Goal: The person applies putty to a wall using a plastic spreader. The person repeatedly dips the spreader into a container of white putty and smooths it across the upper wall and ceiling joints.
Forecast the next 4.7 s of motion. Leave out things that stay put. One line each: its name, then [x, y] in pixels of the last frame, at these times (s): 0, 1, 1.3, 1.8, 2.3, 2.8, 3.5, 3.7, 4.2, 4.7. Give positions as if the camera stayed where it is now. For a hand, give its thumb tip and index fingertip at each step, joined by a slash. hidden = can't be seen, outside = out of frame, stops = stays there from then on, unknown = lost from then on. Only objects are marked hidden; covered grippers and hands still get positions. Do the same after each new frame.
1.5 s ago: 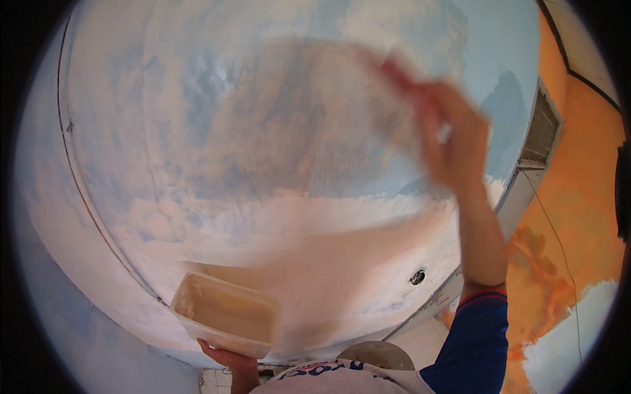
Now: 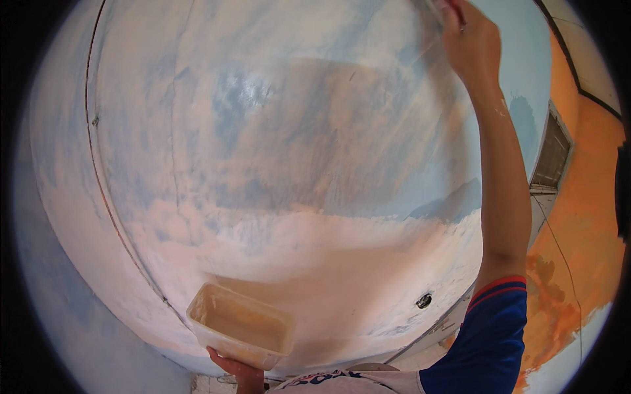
red plastic putty spreader: [450, 10] [357, 261] [495, 73] [434, 221] [424, 120] [497, 46] [475, 86] [383, 248] [398, 217] [428, 195]
rectangular plastic putty tub: [240, 325] [247, 325] [247, 324] [252, 327] [258, 326] [262, 326] [254, 333] stops
left hand: [207, 348]/[219, 326] [213, 344]/[227, 328] [212, 342]/[227, 326] [218, 344]/[234, 328] [222, 346]/[236, 330] [222, 341]/[240, 325] [218, 351]/[233, 336] [219, 346]/[235, 331] [217, 341]/[236, 327] [219, 334]/[242, 322]
right hand: [439, 15]/[440, 10] [382, 257]/[374, 252] [493, 98]/[489, 80] [446, 234]/[443, 221] [436, 156]/[434, 138] [487, 44]/[486, 38] [482, 121]/[478, 102] [404, 257]/[395, 244] [412, 243]/[402, 223] [431, 230]/[428, 206]

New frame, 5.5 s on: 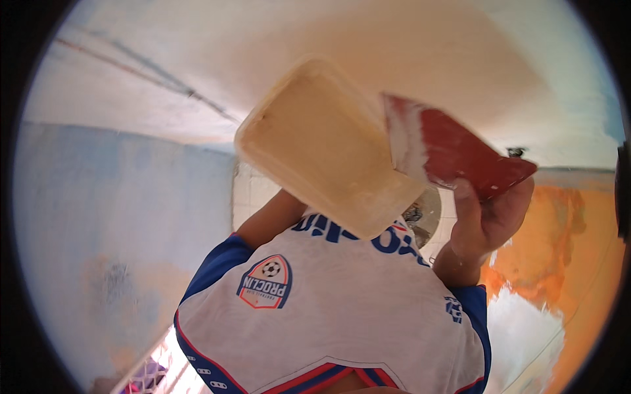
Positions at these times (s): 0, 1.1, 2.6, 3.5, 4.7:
red plastic putty spreader: [449, 148] [347, 130] [353, 145] [370, 135] [589, 120]
rectangular plastic putty tub: hidden hidden hidden [343, 133] [355, 122]
right hand: [457, 177]/[480, 154] [367, 143]/[358, 125] [372, 158]/[362, 136] [387, 150]/[379, 123] [591, 151]/[600, 129]

